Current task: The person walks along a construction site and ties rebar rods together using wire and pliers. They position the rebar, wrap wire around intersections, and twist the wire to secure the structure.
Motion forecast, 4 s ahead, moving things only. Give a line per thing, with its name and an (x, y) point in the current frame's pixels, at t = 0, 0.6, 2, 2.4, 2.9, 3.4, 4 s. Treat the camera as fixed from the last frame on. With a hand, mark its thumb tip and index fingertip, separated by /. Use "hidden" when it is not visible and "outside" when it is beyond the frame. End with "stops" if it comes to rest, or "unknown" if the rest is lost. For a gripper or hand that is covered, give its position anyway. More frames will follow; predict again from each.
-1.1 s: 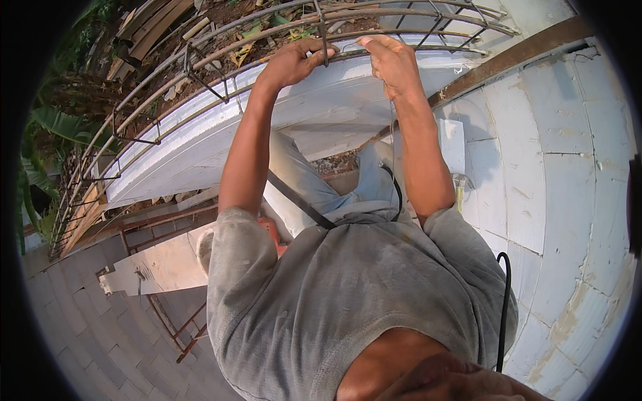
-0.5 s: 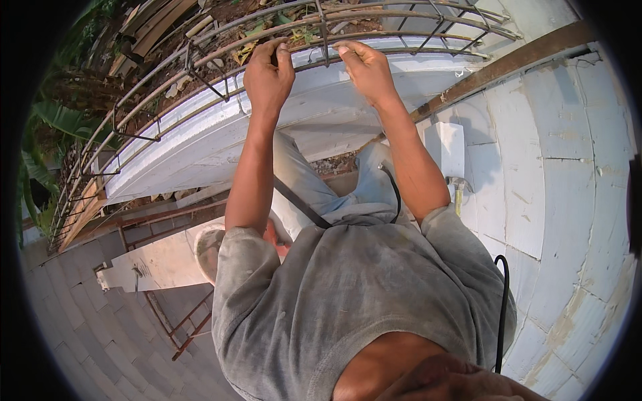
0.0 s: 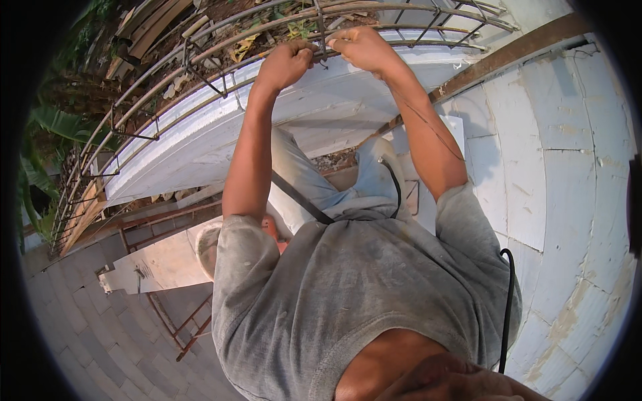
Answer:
thin metal tie wire: (401, 96) (342, 56) (324, 82) (311, 109) (341, 118) (326, 62) (356, 101)
left hand: (308, 52)/(312, 49) (313, 39)/(320, 54) (329, 48)/(318, 62) (332, 48)/(316, 60) (333, 47)/(320, 58) (321, 38)/(315, 53) (311, 59)/(301, 50)
right hand: (330, 44)/(328, 43) (348, 64)/(345, 52) (321, 82)/(320, 78) (322, 62)/(312, 75) (333, 62)/(325, 64) (324, 67)/(334, 66) (383, 153)/(381, 147)

